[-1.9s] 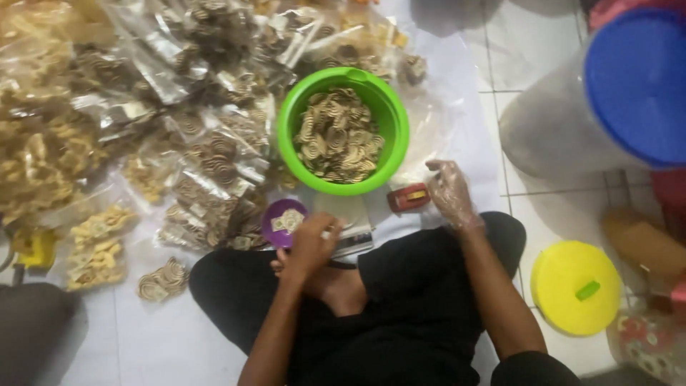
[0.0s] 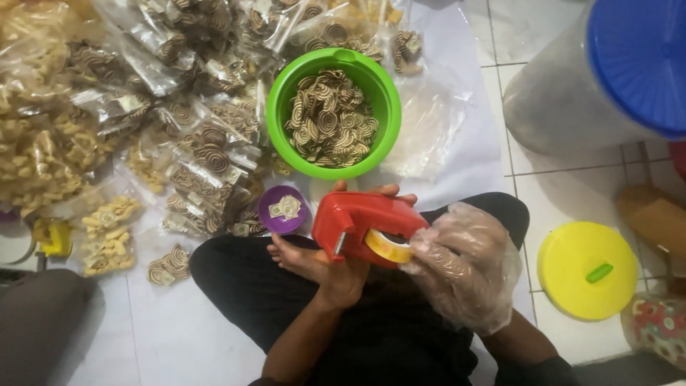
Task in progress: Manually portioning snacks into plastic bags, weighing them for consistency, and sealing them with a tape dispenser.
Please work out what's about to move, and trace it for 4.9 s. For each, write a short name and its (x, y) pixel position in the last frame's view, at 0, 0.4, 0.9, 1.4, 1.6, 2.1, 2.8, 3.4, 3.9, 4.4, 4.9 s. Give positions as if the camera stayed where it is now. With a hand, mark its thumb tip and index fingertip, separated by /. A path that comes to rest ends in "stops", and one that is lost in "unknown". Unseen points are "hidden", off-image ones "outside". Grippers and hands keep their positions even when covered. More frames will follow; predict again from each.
red tape dispenser: (364, 225) (352, 237) (353, 235) (355, 237) (356, 245) (356, 258) (354, 252) (357, 238) stops
yellow tape roll: (389, 246) (380, 256) (385, 249) (387, 253) (385, 264) (385, 282) (386, 274) (390, 253) (388, 258) (387, 255) (385, 252)
left hand: (340, 226)/(304, 216) (295, 249)/(329, 192) (310, 271)/(320, 196) (323, 269)/(329, 195) (312, 267)/(322, 204) (309, 303)/(329, 220) (314, 287)/(322, 214) (324, 256)/(335, 198) (319, 279)/(328, 200) (318, 272)/(330, 198) (318, 272)/(329, 196)
right hand: (400, 259)/(415, 242) (394, 259)/(402, 247) (399, 250)/(406, 238) (396, 261)/(405, 241) (403, 265)/(409, 253) (402, 286)/(412, 281) (403, 273)/(413, 263) (400, 264)/(413, 243) (401, 266)/(410, 246) stops

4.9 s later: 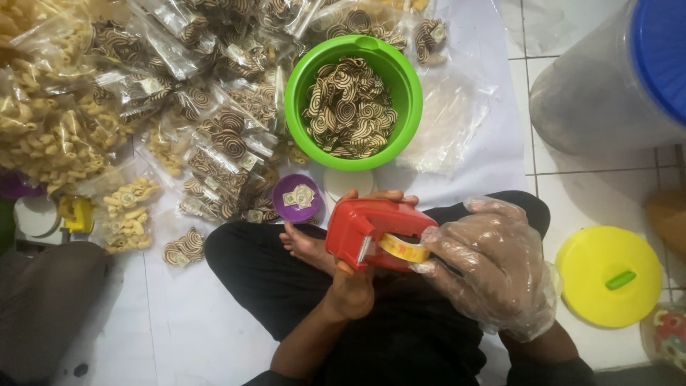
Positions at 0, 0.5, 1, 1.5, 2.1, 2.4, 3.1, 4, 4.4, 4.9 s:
red tape dispenser: (377, 231) (373, 234) (377, 231) (383, 220) (387, 216) (377, 200) (430, 181) (433, 183) stops
yellow tape roll: (405, 247) (400, 251) (403, 247) (410, 209) (409, 207) (393, 187) (437, 182) (434, 183) (434, 183) (438, 179)
left hand: (339, 262)/(353, 185) (326, 264)/(340, 191) (356, 241)/(352, 186) (409, 255)/(399, 208) (413, 252)/(402, 210) (399, 226)/(346, 171) (419, 214)/(394, 182) (421, 187)/(418, 184) (422, 185)/(420, 184) (433, 177)/(431, 176)
right hand: (421, 257)/(430, 240) (417, 258)/(425, 244) (419, 253)/(433, 240) (427, 223)/(431, 211) (424, 219)/(427, 208) (416, 245)/(418, 166) (432, 204)/(432, 170) (432, 198)/(433, 177) (436, 191)/(441, 182) (437, 184)/(442, 177)

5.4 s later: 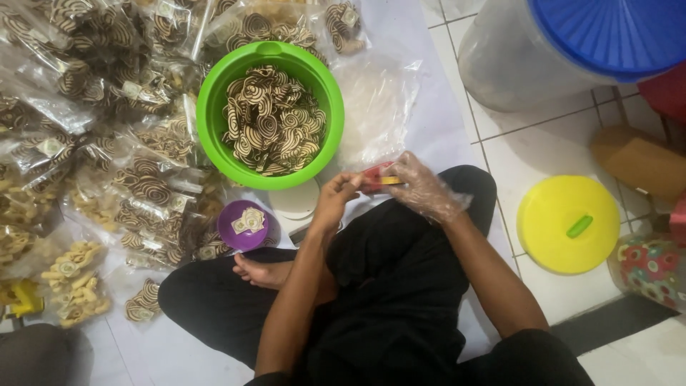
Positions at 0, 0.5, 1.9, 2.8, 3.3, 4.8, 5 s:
red tape dispenser: (379, 177) (378, 179) (376, 179) (397, 175) stops
yellow tape roll: (390, 180) (391, 175) (384, 176) (405, 173) hidden hidden (383, 202)
clear plastic snack bag: hidden hidden hidden hidden (377, 117) (301, 234) (275, 244)
left hand: (361, 178)/(362, 177) (345, 182)/(347, 182) (314, 195)/(314, 190) (337, 198)/(334, 202) (337, 198)/(335, 199) (281, 244)/(275, 247) (287, 245)/(285, 260)
right hand: (379, 189)/(382, 176) (388, 187)/(389, 175) (385, 183)/(382, 174) (411, 176)/(400, 164) (388, 125)/(395, 121) (319, 210)/(321, 182) (270, 295)/(268, 247)

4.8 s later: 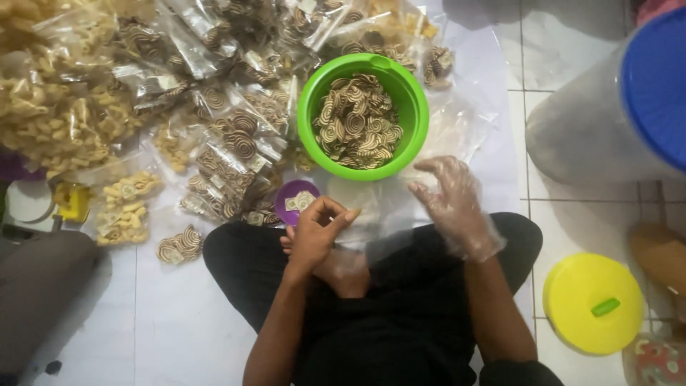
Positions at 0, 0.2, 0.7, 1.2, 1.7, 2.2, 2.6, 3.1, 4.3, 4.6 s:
clear plastic snack bag: (377, 209) (352, 211) (346, 226) (345, 213) (350, 214) (361, 220) (355, 238) (354, 240) (294, 199) (294, 190)
left hand: (354, 214)/(345, 216) (358, 217)/(349, 230) (337, 233)/(321, 248) (362, 226)/(350, 243) (385, 244)/(368, 253) (409, 291)/(391, 294) (341, 228)/(311, 204) (287, 212)/(284, 204) (256, 205)/(258, 193) (256, 199)/(257, 189)
right hand: (405, 191)/(413, 170) (342, 248)/(350, 210) (366, 219)/(364, 217) (364, 242)/(354, 249) (364, 215)/(343, 192) (348, 215)/(339, 190) (364, 232)/(350, 220) (371, 250)/(365, 246) (363, 145)/(358, 137) (369, 122)/(373, 113)

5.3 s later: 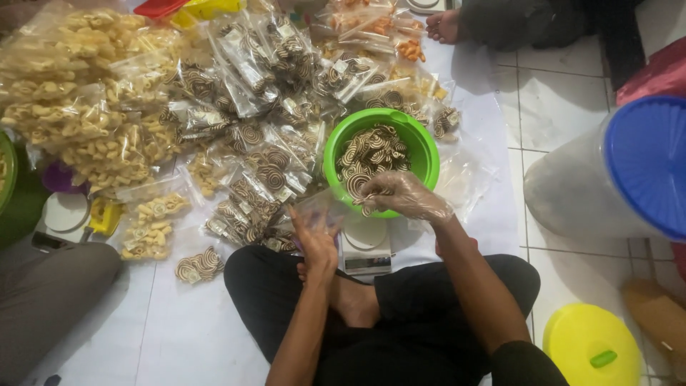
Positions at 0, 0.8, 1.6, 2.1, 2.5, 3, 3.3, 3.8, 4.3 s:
clear plastic snack bag: (324, 212) (332, 208) (341, 205) (354, 220) (346, 233) stops
left hand: (290, 210)/(294, 202) (293, 207)/(314, 211) (319, 205)/(340, 197) (334, 223)/(352, 233) (324, 225)/(343, 223) (315, 221)/(327, 230) (316, 223)/(322, 241) (315, 223)/(336, 222) (314, 222)/(336, 223)
right hand: (368, 203)/(362, 191) (376, 181)/(373, 176) (358, 198)/(350, 196) (367, 208)/(352, 202) (357, 212)/(344, 204) (379, 197)/(379, 172) (374, 195)/(371, 187) (375, 202)/(380, 194) (383, 192)/(382, 194)

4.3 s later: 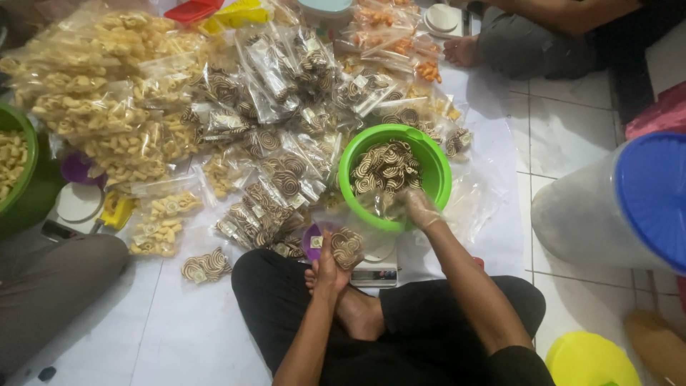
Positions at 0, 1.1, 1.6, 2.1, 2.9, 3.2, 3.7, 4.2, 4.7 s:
clear plastic snack bag: (349, 242) (351, 241) (347, 239) (346, 237) (347, 237) (346, 237) (348, 237) (343, 233) (338, 235)
left hand: (323, 231)/(344, 233) (326, 231)/(346, 229) (324, 230)/(334, 239) (322, 230)/(343, 229) (325, 230)/(344, 229) (326, 231)/(344, 229) (331, 239)/(338, 233) (326, 230)/(336, 224) (324, 233)/(331, 226)
right hand: (393, 206)/(391, 207) (371, 218)/(359, 209) (387, 179)/(383, 164) (374, 203)/(372, 204) (393, 185)/(394, 181) (398, 185)/(396, 182) (354, 212)/(347, 210) (380, 222)/(360, 212) (377, 209)/(391, 180)

